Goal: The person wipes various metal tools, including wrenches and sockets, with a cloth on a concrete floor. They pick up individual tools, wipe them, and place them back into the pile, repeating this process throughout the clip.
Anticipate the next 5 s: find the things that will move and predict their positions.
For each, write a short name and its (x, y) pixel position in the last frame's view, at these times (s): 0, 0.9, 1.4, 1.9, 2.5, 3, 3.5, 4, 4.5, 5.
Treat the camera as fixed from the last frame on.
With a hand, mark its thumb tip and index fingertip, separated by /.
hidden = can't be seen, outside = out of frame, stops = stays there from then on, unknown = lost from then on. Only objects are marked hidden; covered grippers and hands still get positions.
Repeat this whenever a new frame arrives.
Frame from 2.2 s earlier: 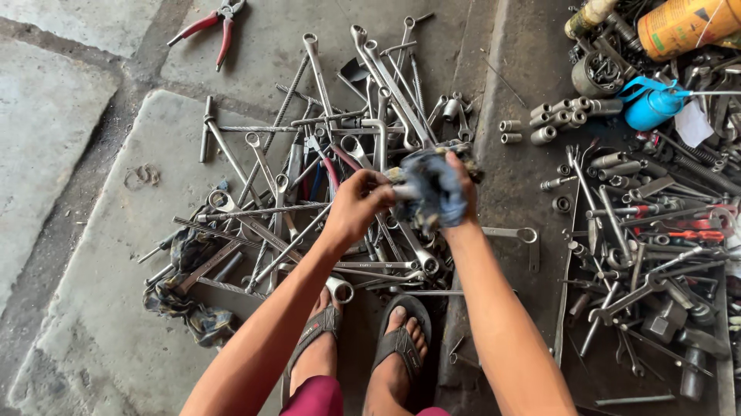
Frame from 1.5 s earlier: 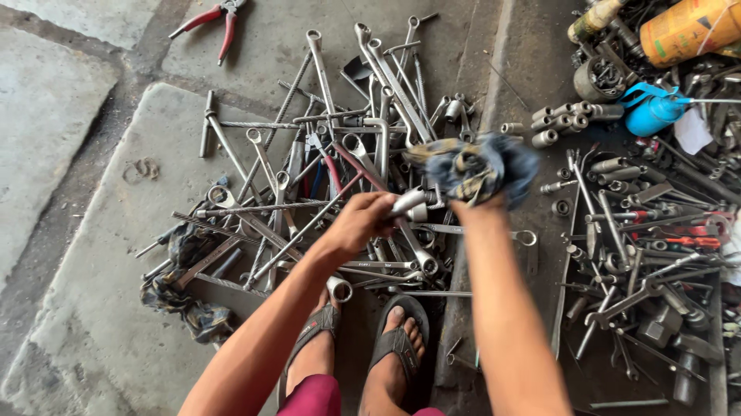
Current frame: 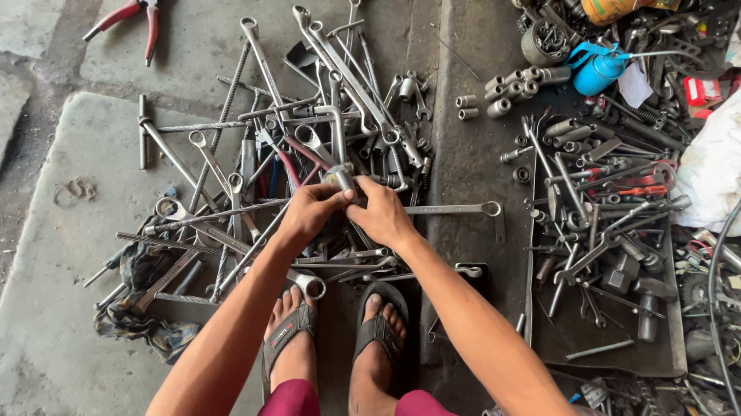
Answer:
dirty blue patterned cloth: (345, 210) (326, 156) (315, 137) (315, 138) (299, 147) (308, 157) (354, 170) (340, 162) (351, 202) (340, 196)
small metal bit: hidden hidden hidden hidden hidden (388, 170) (377, 178) (363, 181) (357, 177) (362, 185)
left hand: (351, 195)/(351, 194) (327, 138)/(295, 116) (288, 106)/(293, 101) (291, 110)/(295, 106) (276, 119)/(278, 115) (288, 132)/(289, 130) (346, 151)/(342, 144) (337, 143)/(328, 136) (353, 147)/(348, 168) (331, 149)/(331, 147)
right hand: (350, 207)/(351, 185) (457, 148)/(446, 149) (377, 193)/(375, 174) (369, 192)/(371, 176) (370, 184)/(372, 184) (393, 163)/(389, 164) (381, 155)/(376, 169) (365, 180)/(363, 195) (355, 187)/(359, 193) (363, 182)/(370, 194)

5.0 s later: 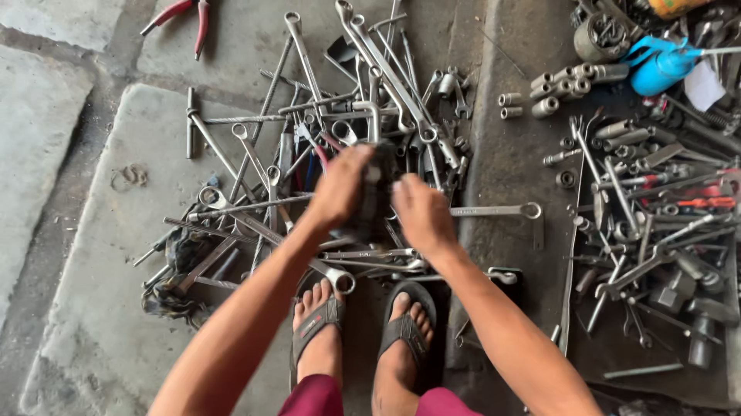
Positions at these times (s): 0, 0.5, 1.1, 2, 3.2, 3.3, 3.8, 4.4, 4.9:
dirty blue patterned cloth: (370, 194) (369, 215) (355, 210) (341, 168) (364, 175) (362, 182) (352, 193) (356, 182) (370, 189)
small metal bit: (394, 185) (379, 200) hidden hidden hidden hidden hidden hidden hidden
left hand: (363, 145)/(364, 142) (364, 155)/(381, 169) (345, 148)/(360, 170) (334, 138)/(321, 135) (364, 149)/(361, 162) (366, 149)/(362, 161) (348, 141)/(355, 154) (354, 153)/(349, 149) (367, 146)/(363, 163)
right hand: (395, 182)/(402, 195) (373, 197)/(384, 213) (561, 193)/(567, 206) (399, 189)/(398, 177) (355, 176)/(354, 173) (358, 182)/(356, 179) (369, 173)/(366, 168) (372, 172)/(376, 168) (369, 187)/(366, 183)

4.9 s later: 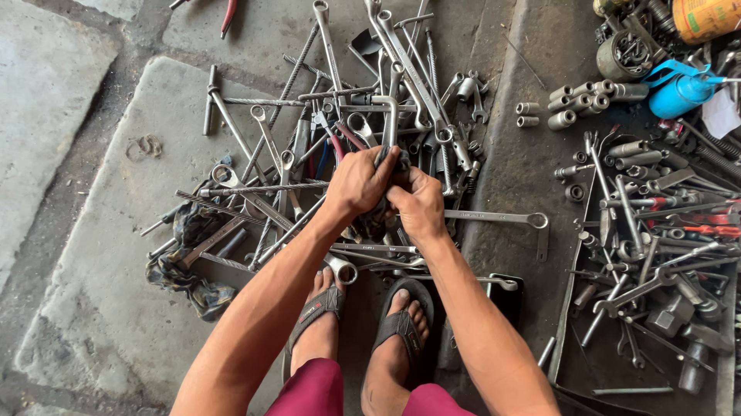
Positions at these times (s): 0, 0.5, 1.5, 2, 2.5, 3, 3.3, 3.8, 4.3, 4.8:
dirty blue patterned cloth: (389, 191) (374, 205) (350, 203) (351, 207) (347, 205) (347, 204) (348, 204) (352, 205) (355, 209) (355, 216)
small dark socket bit: (399, 179) (390, 177) (480, 170) hidden hidden hidden hidden hidden hidden hidden
flat ring wrench: (485, 216) (485, 216) (485, 216) (485, 216) (485, 216) (477, 220) (468, 231) (461, 229) stops
slim ring wrench: (426, 277) (426, 277) (426, 277) (426, 277) (426, 277) (426, 277) (426, 277) (426, 277) (442, 268) (424, 277)
long offset ring wrench: (398, 186) (398, 186) (398, 186) (398, 186) (398, 186) (398, 186) (398, 186) (398, 186) (398, 186) (387, 151)
left hand: (391, 148)/(384, 165) (369, 150)/(373, 178) (344, 138)/(348, 173) (353, 146)/(351, 181) (343, 148)/(342, 181) (344, 149)/(341, 184) (346, 149)/(339, 184) (352, 153)/(347, 185) (355, 156)/(353, 184) (359, 164)/(353, 193)
right hand: (388, 189)/(385, 184) (386, 181)/(383, 179) (477, 178)/(486, 153) (442, 194)/(469, 170) (480, 203)/(476, 188) (474, 216)/(481, 210) (465, 224)/(472, 220) (474, 175)/(476, 163) (420, 261)/(424, 243) (435, 196)/(441, 189)

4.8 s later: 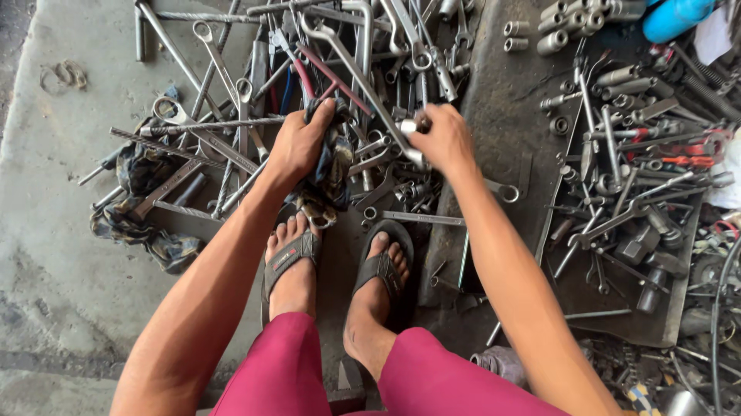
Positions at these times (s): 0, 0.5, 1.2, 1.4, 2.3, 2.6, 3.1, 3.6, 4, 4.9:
dirty blue patterned cloth: (329, 164) (327, 154) (353, 133) (350, 146) (362, 140) (333, 127) (353, 143) (355, 117) (342, 133) (326, 106)
short steel socket bar: hidden hidden (378, 141) (375, 144) (361, 156) (356, 161) (354, 148) (351, 135) (349, 124) (364, 152)
left hand: (329, 102)/(324, 137) (323, 93)/(326, 128) (340, 96)/(343, 88) (366, 111)/(358, 101) (376, 114)/(370, 110) (330, 82)/(331, 96) (321, 76)/(339, 105) (355, 76)/(353, 87) (321, 60)/(332, 72) (308, 52)/(320, 65)
right hand: (413, 136)/(419, 129) (422, 204)/(420, 201) (377, 142)/(376, 137) (367, 156)/(354, 151) (366, 144)/(370, 169) (374, 178)/(383, 201) (376, 155)/(376, 182) (346, 146)/(360, 155) (372, 142)/(378, 172) (382, 144)/(367, 163)

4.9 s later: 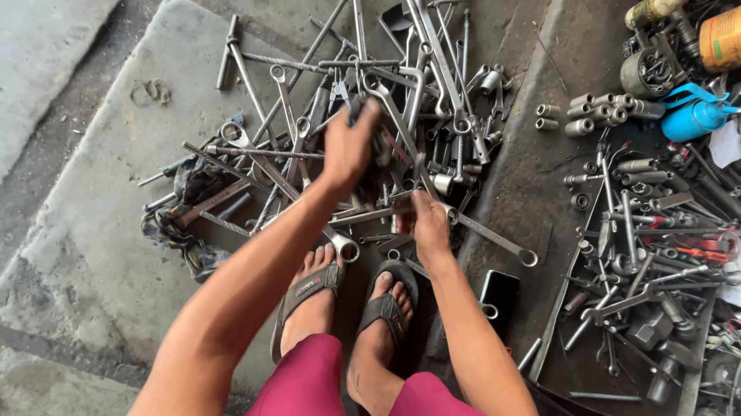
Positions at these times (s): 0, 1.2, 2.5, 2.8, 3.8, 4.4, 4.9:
dirty blue patterned cloth: (376, 150) (397, 184) (381, 169) (371, 167) (360, 151) (360, 141) (502, 130)
short steel socket bar: (402, 195) (427, 177) (402, 202) (484, 179) (561, 179) stops
steel handle with chrome socket: hidden hidden hidden hidden hidden (428, 157) (469, 105)
left hand: (372, 105)/(377, 116) (404, 133)/(410, 145) (365, 109)/(376, 135) (345, 103)/(360, 130) (332, 98)/(339, 115) (329, 98)/(334, 114) (467, 95)/(466, 86)
right hand: (416, 191)/(400, 206) (435, 167)/(433, 166) (401, 206)/(404, 199) (496, 185)/(494, 186) (402, 251)/(393, 229) (430, 181)/(439, 160) (547, 130)/(523, 105)

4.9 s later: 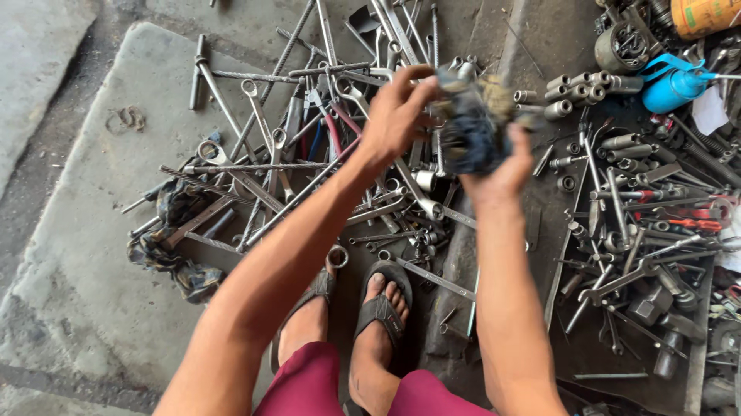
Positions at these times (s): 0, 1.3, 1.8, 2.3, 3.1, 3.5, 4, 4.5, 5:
dirty blue patterned cloth: (475, 122) (413, 173) (407, 197) (411, 190) (404, 225) (411, 204) (446, 164) (429, 169) (428, 153)
steel handle with chrome socket: (440, 102) (394, 141) (407, 158) (420, 144) (407, 175) (400, 190) (406, 186) (412, 181) (418, 177)
left hand: (435, 92)/(435, 83) (389, 121)/(388, 117) (402, 142)/(394, 147) (420, 135)/(417, 135) (434, 162)/(425, 156) (403, 187)/(404, 185) (416, 207)/(412, 210) (424, 210)/(415, 217) (411, 191)/(413, 200)
right hand: (518, 118)/(493, 95) (427, 173)/(423, 160) (407, 191)/(398, 186) (424, 173)/(416, 169) (418, 202)/(414, 189) (401, 213)/(407, 199) (433, 181)/(439, 172) (467, 158)/(450, 153) (466, 130)/(452, 147)

